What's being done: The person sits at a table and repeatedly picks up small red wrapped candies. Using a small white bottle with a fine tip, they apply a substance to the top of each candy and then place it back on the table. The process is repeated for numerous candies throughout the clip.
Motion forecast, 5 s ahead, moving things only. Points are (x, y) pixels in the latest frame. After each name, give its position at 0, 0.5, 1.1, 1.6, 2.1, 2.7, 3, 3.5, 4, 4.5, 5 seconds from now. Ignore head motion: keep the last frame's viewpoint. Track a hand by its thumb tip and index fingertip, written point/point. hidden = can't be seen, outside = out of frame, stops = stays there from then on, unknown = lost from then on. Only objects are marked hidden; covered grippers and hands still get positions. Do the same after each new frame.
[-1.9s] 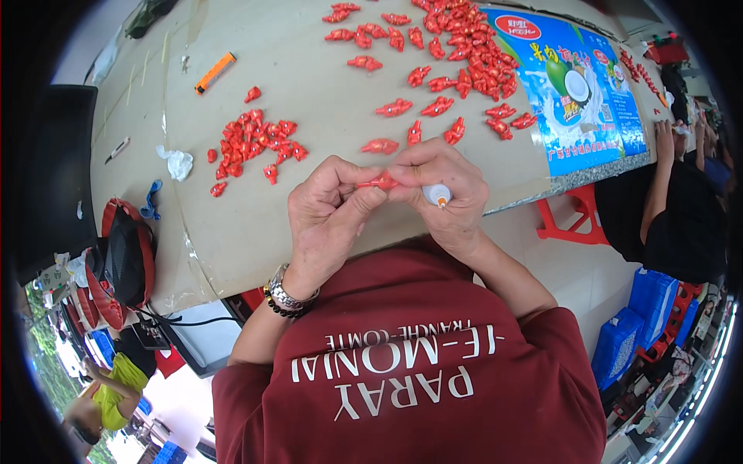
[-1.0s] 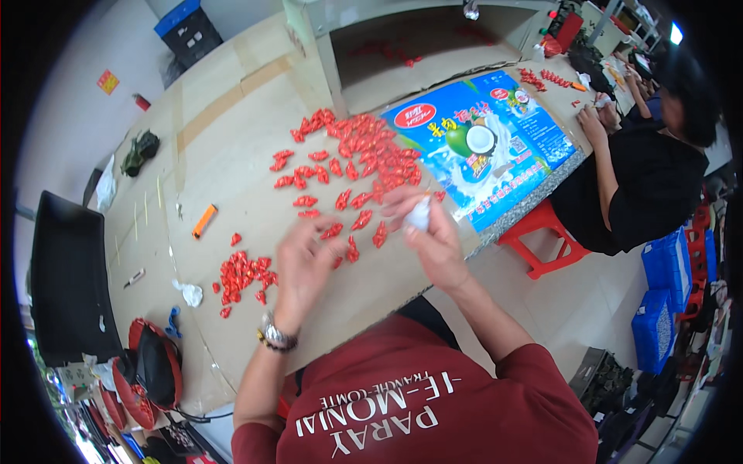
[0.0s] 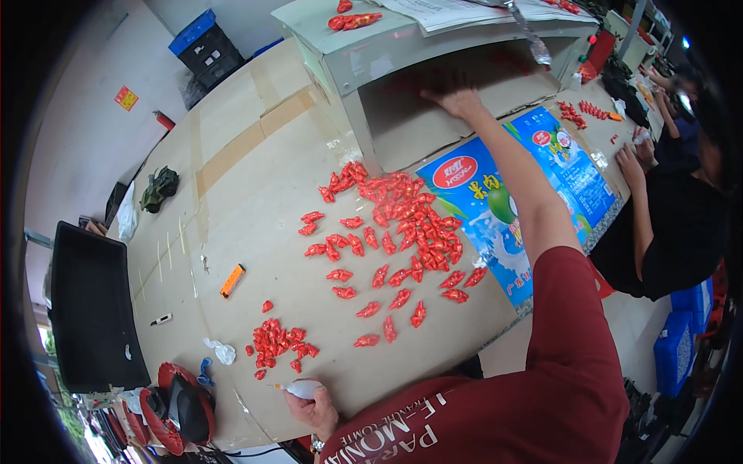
small white glue bottle with fine tip: (303, 389) (305, 393) (303, 393) (293, 390) (297, 387) (310, 381) (306, 376) (297, 332) (262, 332) (264, 300) (255, 316)
bunch of small red pieces: hidden hidden hidden hidden hidden (412, 76) (436, 97) (351, 329) (345, 310) (326, 283) (315, 323)
left hand: (317, 385)/(305, 383) (321, 389)/(308, 387) (316, 392)/(296, 386) (308, 381)/(285, 383) (313, 383)/(288, 374) (327, 377)/(309, 377) (325, 373)/(310, 376) (314, 333)/(309, 332) (278, 331)/(276, 327) (284, 304)/(281, 305) (271, 314)/(268, 312)
right hand: (421, 96)/(440, 67) (358, 106)/(360, 91) (349, 115)/(340, 107) (345, 128)/(336, 114) (363, 110)/(359, 107) (403, 74)/(403, 74) (434, 75)/(431, 80) (337, 307)/(326, 312) (330, 294)/(326, 299) (309, 295)/(309, 290) (316, 352)/(314, 332)

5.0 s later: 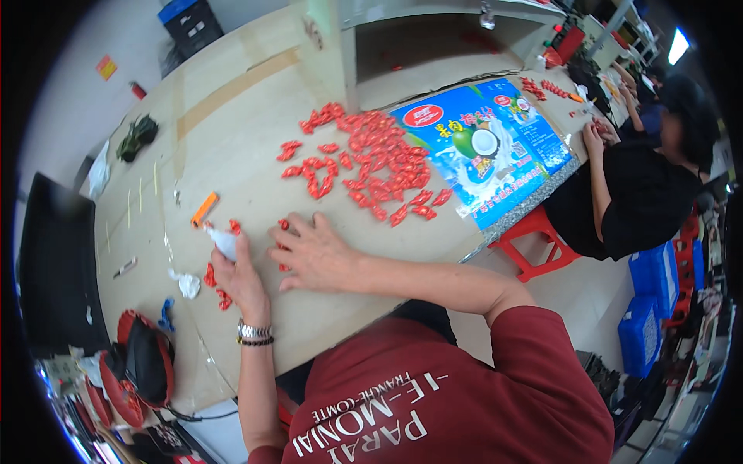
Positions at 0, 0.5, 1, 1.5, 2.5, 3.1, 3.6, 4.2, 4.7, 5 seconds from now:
small white glue bottle with fine tip: (224, 241) (223, 256) (223, 268) (237, 310) (316, 285) (322, 258) (343, 267) (331, 294) stops
bunch of small red pieces: (286, 244) (302, 247) stops
small red candy-like piece: hidden hidden hidden hidden hidden (281, 293) (295, 295) (300, 297) stops
left hand: (241, 237)/(238, 238) (237, 249)/(233, 251) (236, 260)/(229, 262) (253, 304)/(243, 303) (331, 296)/(318, 276) (267, 295)/(282, 285) (275, 293)/(293, 294) (280, 295)/(303, 295) (278, 293)/(305, 307) (279, 293)/(307, 310)
right hand: (285, 276)/(285, 254) (376, 88)/(376, 85) (332, 84)/(329, 78) (379, 73)/(379, 65) (316, 292)/(299, 274) (320, 267)/(310, 230) (342, 280)/(345, 251) (332, 305)/(333, 285) (330, 309)/(329, 292) (330, 309)/(330, 292)

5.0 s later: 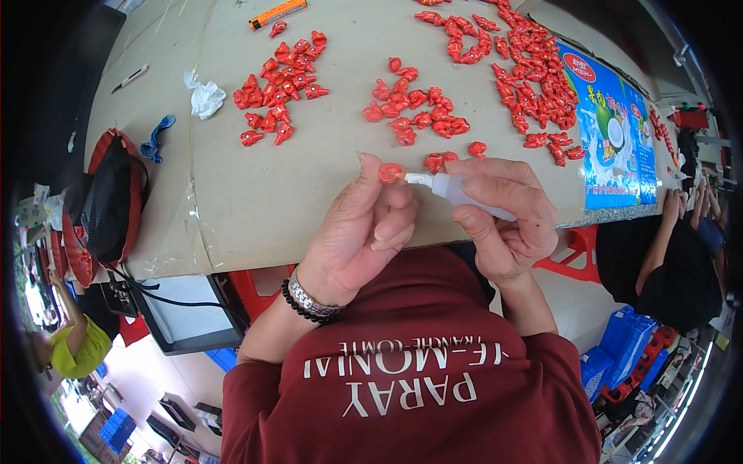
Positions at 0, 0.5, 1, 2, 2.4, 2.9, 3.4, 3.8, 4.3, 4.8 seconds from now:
small white glue bottle with fine tip: (462, 190) (462, 189) (463, 190) (470, 192) (470, 190) (468, 189) (467, 191) (466, 194) (517, 137) (470, 172)
small red candy-like piece: (390, 173) (391, 172) (391, 172) (396, 167) (399, 168) (399, 167) (398, 168) (394, 167) (350, 165) (375, 188)
left hand: (356, 149)/(395, 192) (358, 149)/(396, 192) (358, 149)/(397, 188) (367, 159)/(396, 167) (368, 157)/(400, 166) (372, 159)/(391, 162) (379, 170)/(387, 155) (382, 174)/(384, 157) (322, 161)/(346, 157) (350, 184)/(375, 183)
right hand: (452, 208)/(474, 186) (451, 207)/(474, 184) (452, 206)/(475, 186) (461, 211)/(484, 194) (459, 206)/(480, 188) (458, 208)/(481, 190) (457, 211)/(481, 196) (458, 213)/(481, 200) (496, 150)/(507, 105) (455, 173)/(464, 151)

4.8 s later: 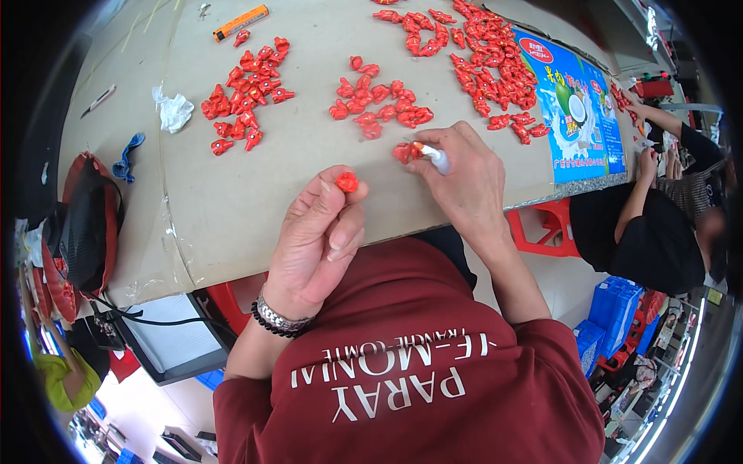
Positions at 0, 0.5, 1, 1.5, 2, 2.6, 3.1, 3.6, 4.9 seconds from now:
small white glue bottle with fine tip: (438, 159) (477, 171) (452, 182) (436, 192) (481, 168) (469, 158) (456, 170) (451, 172) (457, 184)
small red candy-like piece: (347, 182) (373, 176) (360, 178) (347, 172) (385, 171) (389, 176) (388, 184) (387, 184) (384, 176)
small red candy-like piece: (417, 150) (423, 161) (409, 166) (399, 178) (416, 164) (405, 172) (402, 188) (400, 189) (410, 176)
left hand: (323, 181)/(347, 178) (351, 174)/(374, 171) (339, 171)/(364, 176) (330, 164)/(352, 167) (371, 169)/(384, 164) (380, 177)/(386, 174) (383, 185)/(387, 185) (381, 187)/(384, 188) (381, 179)/(384, 166)
right hand: (424, 162)/(430, 139) (430, 171)/(423, 148) (409, 180)/(409, 169) (397, 190)/(403, 173) (424, 159)/(428, 154) (416, 163)/(420, 163) (404, 176)/(415, 180) (398, 178)/(409, 180) (404, 187)/(415, 167)

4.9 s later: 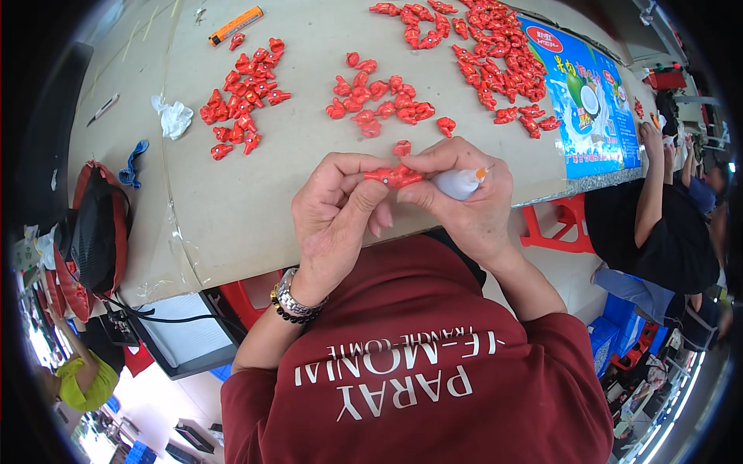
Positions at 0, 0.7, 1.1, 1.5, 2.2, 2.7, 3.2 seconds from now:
small white glue bottle with fine tip: (459, 183) (441, 204) (461, 201) (444, 210) (430, 220) stops
small red candy-like piece: (382, 176) (383, 184) (409, 182) (391, 191) (380, 194) stops
small red candy-like piece: (406, 176) (396, 185) (418, 184) (402, 192) (390, 198) stops
left hand: (378, 179)/(381, 165) (380, 188)/(385, 179) (396, 190)/(397, 194) (381, 194)/(388, 189) (374, 198)/(372, 197) (375, 197)/(373, 198) unknown
right hand: (402, 187)/(414, 166) (397, 194)/(408, 179) (416, 190)/(424, 179) (395, 202)/(405, 184) (384, 208)/(401, 189) (383, 208)/(397, 185) (383, 208)/(397, 183)

